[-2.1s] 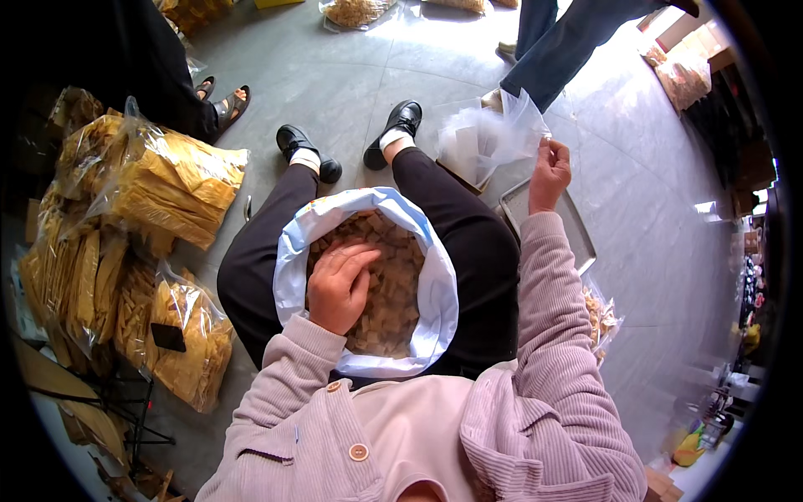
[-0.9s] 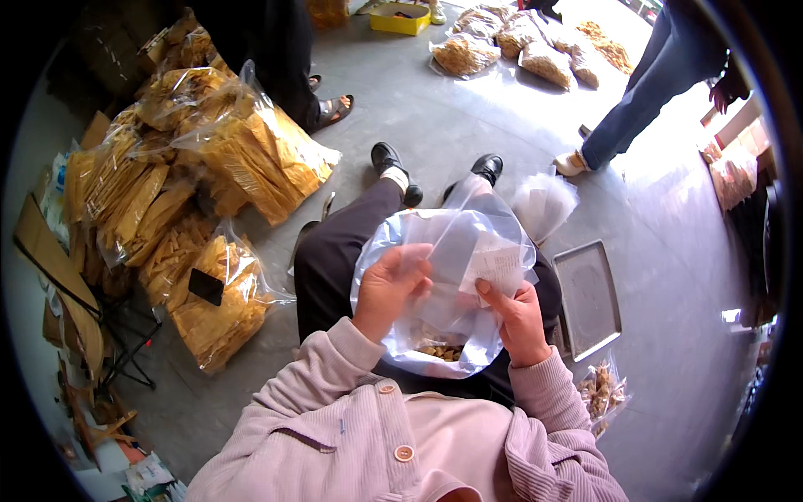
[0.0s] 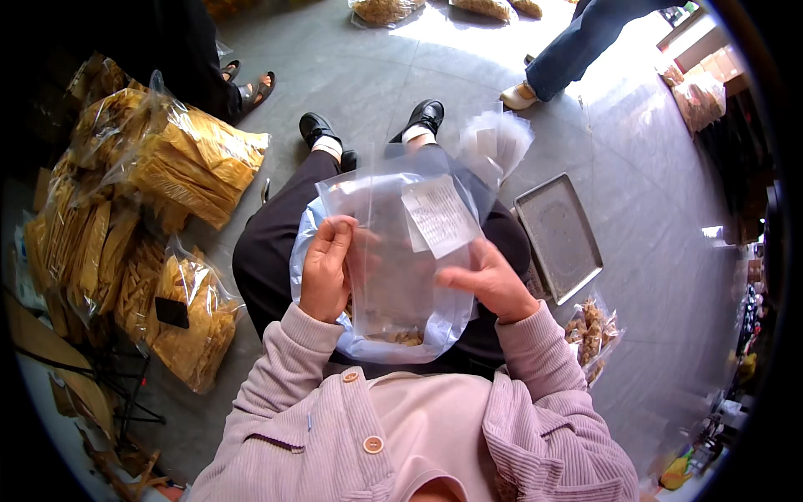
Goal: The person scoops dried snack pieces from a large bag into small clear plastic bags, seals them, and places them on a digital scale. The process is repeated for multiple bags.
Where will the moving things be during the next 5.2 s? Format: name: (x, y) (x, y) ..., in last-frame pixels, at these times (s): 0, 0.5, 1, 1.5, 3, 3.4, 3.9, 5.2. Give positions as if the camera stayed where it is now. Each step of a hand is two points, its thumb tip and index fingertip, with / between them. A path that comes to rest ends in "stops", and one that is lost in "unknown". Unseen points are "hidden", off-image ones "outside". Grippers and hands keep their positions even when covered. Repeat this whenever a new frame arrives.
clear plastic bag with torn white label: (420, 238) (403, 234) (397, 225) (390, 251) (422, 255) (466, 308) (490, 318) (483, 343)
clear plastic bag with white label: (395, 257) (373, 236) (376, 238) (363, 292) (396, 289) (403, 335) (406, 338) (399, 346)
left hand: (340, 224)/(353, 225) (312, 217)/(323, 214) (351, 227)/(362, 224) (334, 270)/(347, 262) (370, 286)/(377, 257) (398, 306)/(399, 296) (384, 306)/(391, 323) (393, 290)/(395, 307)
right hand: (438, 265)/(431, 227) (455, 267)/(454, 268) (457, 247)/(464, 243) (440, 278)/(444, 235) (515, 284)/(538, 227) (429, 343)/(423, 321) (490, 298)/(509, 314) (492, 333)/(512, 356)

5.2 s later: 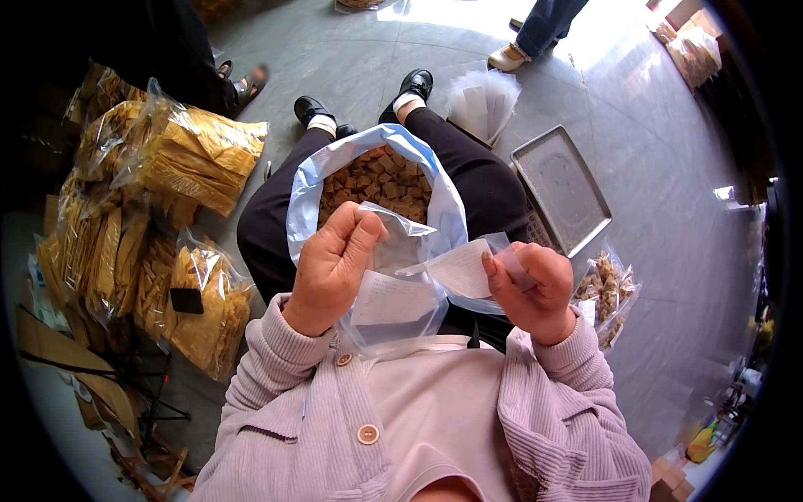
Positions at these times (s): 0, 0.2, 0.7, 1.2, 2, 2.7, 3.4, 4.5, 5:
clear plastic bag with torn white label: (474, 272) (481, 273) (531, 235) (499, 218) (406, 276) (385, 193) (380, 192) (359, 82) (372, 90)
clear plastic bag with white label: (391, 286) (397, 289) (387, 273) (381, 261) stops
left hand: (373, 220)/(380, 240) (380, 225)/(387, 246) (350, 209)/(371, 215) (369, 248)/(352, 191) (400, 262)/(405, 211) (333, 211)/(347, 193) (331, 197)/(317, 155) (321, 104)/(314, 76) (335, 110)/(327, 80)
right hand: (483, 261)/(508, 284) (491, 257)/(519, 276) (598, 202)/(601, 222) (510, 235)/(520, 228) (442, 237)/(453, 228) (423, 152)/(420, 165) (434, 144)/(426, 142) (414, 59)/(404, 57) (409, 63)/(407, 63)

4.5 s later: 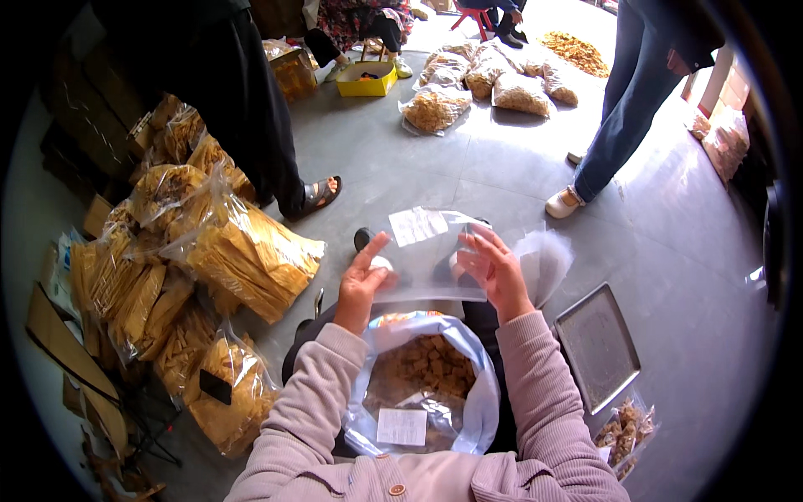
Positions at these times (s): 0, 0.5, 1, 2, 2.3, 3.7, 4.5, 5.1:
clear plastic bag with torn white label: (424, 255) (437, 263) (435, 264) (434, 266) (431, 265) (334, 349) (393, 402) (390, 408)
clear plastic bag with white label: (414, 424) (414, 424) (414, 424) (414, 424) (414, 424) (416, 446) (406, 428) (411, 433)
left hand: (384, 272)/(381, 238) (397, 280)/(393, 245) (392, 279)/(388, 245) (393, 281)/(390, 250) (390, 279)/(388, 249) (317, 377)/(294, 351) (344, 402)/(383, 375) (339, 392)/(346, 363)
right hand: (480, 239)/(470, 229) (474, 239)/(473, 237) (475, 243)/(471, 245) (474, 269)/(469, 268) (470, 284)/(466, 280) (429, 428)/(440, 414) (473, 398)/(452, 400) (474, 400)/(459, 411)

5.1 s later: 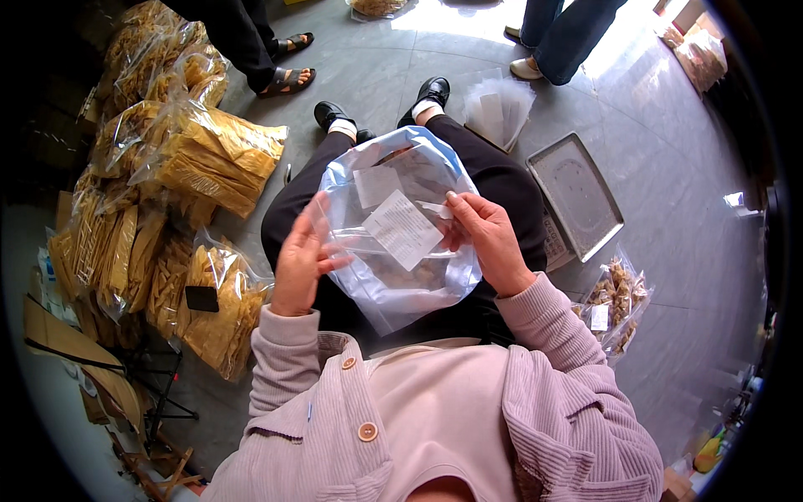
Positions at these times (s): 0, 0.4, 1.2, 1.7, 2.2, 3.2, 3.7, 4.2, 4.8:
clear plastic bag with white label: (395, 251) (411, 265) (412, 231) (416, 211) (415, 206) stops
left hand: (313, 217)/(318, 195) (403, 249)/(397, 214) (379, 228)/(387, 222) (391, 236)/(395, 225) (397, 243)/(394, 231) (399, 242)/(396, 232) (398, 242)/(398, 230) (402, 242)/(405, 233) (392, 237)/(397, 237)
right hand: (455, 197)/(442, 216) (414, 246)/(422, 240) (409, 227)/(407, 215) (410, 234)/(407, 224) (415, 242)/(410, 231) (411, 245)/(411, 234) (417, 241)/(412, 226) (416, 244)/(416, 232) (422, 239)/(424, 231)

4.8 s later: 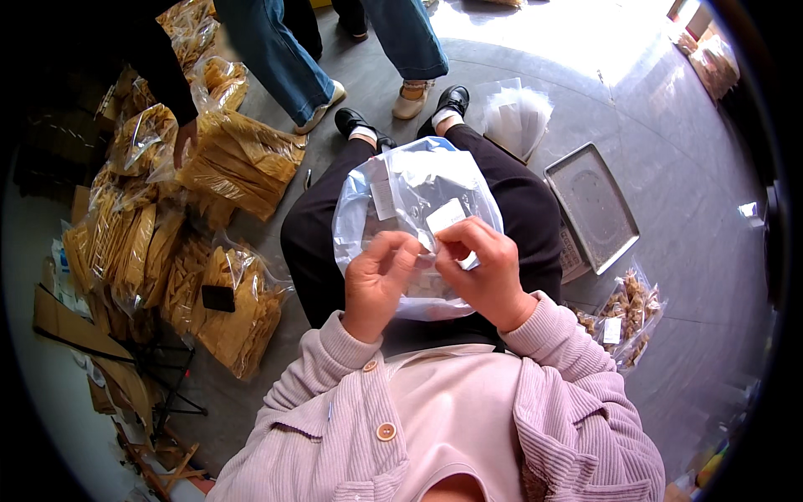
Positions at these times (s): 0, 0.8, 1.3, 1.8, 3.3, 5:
clear plastic bag with white label: (434, 213) (442, 202) (442, 207) (437, 215) (426, 206) (411, 187)
left hand: (412, 247)/(416, 246) (416, 250)/(420, 238) (419, 252)/(421, 239) (410, 243)/(420, 234) (415, 244)/(426, 240) (422, 234)/(434, 228)

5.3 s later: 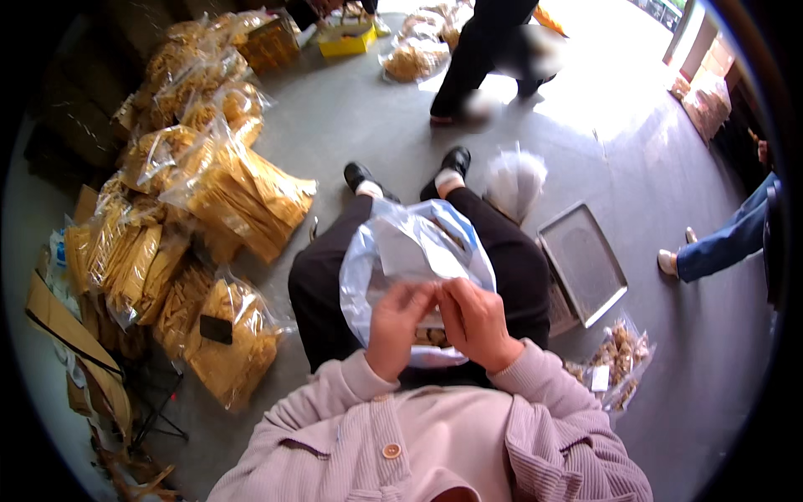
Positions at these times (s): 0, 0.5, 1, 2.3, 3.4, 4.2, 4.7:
clear plastic bag with white label: (418, 251) (430, 248) (423, 261) (416, 257) (388, 275) (392, 280) (390, 272)
left hand: (422, 290)/(431, 289) (416, 290)/(427, 290) (411, 287)/(424, 285) (380, 278)/(391, 278) (416, 293)/(427, 283) (425, 295)/(433, 283) (425, 296)/(433, 284)
right hand: (442, 295)/(444, 295) (445, 298)/(448, 298) (453, 292)/(452, 300) (531, 286)/(535, 286) (444, 300)/(443, 285) stops

